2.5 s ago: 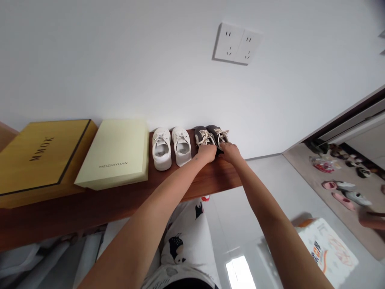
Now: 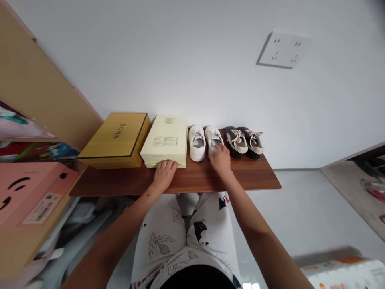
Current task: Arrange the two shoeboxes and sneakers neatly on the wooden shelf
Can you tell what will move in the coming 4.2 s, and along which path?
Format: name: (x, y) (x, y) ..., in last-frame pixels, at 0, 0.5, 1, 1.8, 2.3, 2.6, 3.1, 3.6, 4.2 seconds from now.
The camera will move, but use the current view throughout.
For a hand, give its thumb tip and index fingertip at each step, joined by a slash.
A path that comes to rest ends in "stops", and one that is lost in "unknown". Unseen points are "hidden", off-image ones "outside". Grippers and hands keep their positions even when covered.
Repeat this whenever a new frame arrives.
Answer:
black sneaker with cream laces: (235, 142) (235, 142) (235, 142) (237, 137) (243, 144) stops
black sneaker with cream laces: (252, 142) (252, 142) (252, 142) (261, 138) (260, 137) (257, 137) (254, 140) stops
left hand: (173, 169)/(176, 167) (191, 167)/(193, 157) (201, 146)/(200, 145) (249, 143)/(246, 142) (237, 168)/(231, 157) (178, 184)/(175, 180) (103, 161)/(99, 166) unknown
right hand: (212, 153)/(214, 147) (227, 151)/(227, 151) (229, 163)/(232, 159) (263, 145)/(269, 147) (267, 148)/(270, 148) (265, 146)/(268, 146) (254, 169)/(259, 167) stops

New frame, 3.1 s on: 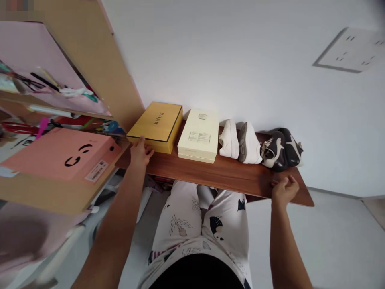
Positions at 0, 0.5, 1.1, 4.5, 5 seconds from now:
right hand: (285, 179)/(290, 178) (285, 179)/(287, 178) (284, 179)/(287, 178) (151, 129)/(167, 125) (163, 134)/(169, 130)

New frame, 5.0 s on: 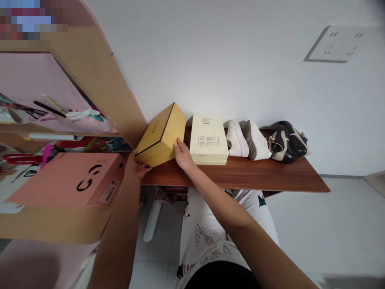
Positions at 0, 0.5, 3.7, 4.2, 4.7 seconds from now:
left hand: (136, 151)/(140, 152) (140, 149)/(139, 147) (193, 152)/(195, 153) (193, 147)/(192, 143) (189, 148)/(188, 146)
right hand: (174, 143)/(177, 139) (172, 149)/(177, 148) (232, 141)/(229, 135) (225, 147)/(218, 146) (224, 149)/(219, 148)

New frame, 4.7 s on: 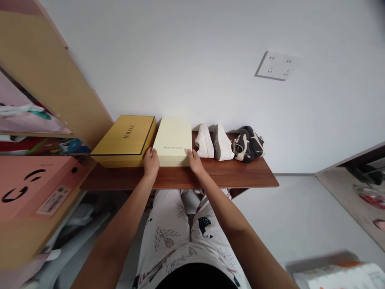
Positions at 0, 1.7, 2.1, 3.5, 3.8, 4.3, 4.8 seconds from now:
left hand: (155, 151)/(155, 149) (215, 153)/(207, 146) (210, 152)/(210, 148) (247, 159)/(243, 157) (248, 158)/(246, 154) (245, 156)/(244, 152) (245, 156)/(246, 151)
right hand: (189, 151)/(188, 151) (220, 155)/(227, 146) (217, 157)/(219, 149) (254, 152)/(259, 150) (258, 157)/(260, 149) (254, 158)/(254, 150) (253, 158)/(253, 150)

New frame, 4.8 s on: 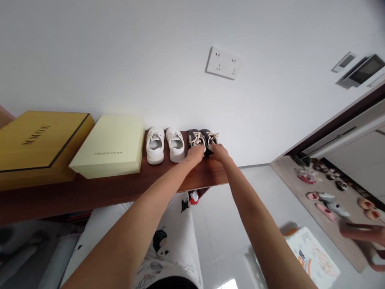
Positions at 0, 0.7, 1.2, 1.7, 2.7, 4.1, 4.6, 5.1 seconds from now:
pale cream shoebox: (111, 146) (111, 146) (111, 146) (109, 146) (109, 148) (122, 147) stops
left hand: (203, 157)/(203, 152) (154, 233)/(154, 239) (135, 225)/(136, 234) (97, 159)/(98, 167) (116, 182)/(119, 182) (100, 152)/(98, 148) (96, 152)/(95, 148) (97, 151)/(95, 147)
right hand: (211, 157)/(211, 149) (169, 221)/(163, 216) (158, 208)/(155, 205) (152, 163)/(151, 155) (163, 159)/(164, 158) (195, 153)/(199, 148) (207, 152)/(208, 150) (218, 147)/(218, 149)

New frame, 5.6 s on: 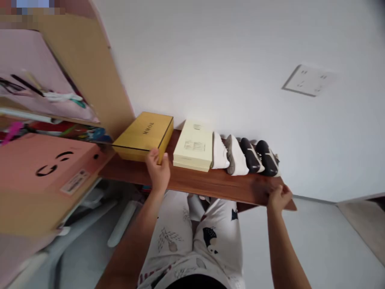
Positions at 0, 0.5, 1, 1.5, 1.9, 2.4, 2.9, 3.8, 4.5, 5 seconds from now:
left hand: (163, 152)/(155, 148) (129, 141)/(127, 145) (146, 160)/(145, 160) (152, 162)/(152, 162) (140, 172)/(131, 161) (126, 162)/(115, 158) unknown
right hand: (281, 184)/(285, 185) (268, 183)/(270, 183) (265, 184)/(268, 182) (264, 184)/(265, 183) (263, 187)/(268, 186) (164, 181)/(168, 170) (156, 143)/(174, 146) (161, 144)/(165, 146) (148, 138)/(152, 138) (144, 133)/(158, 130)

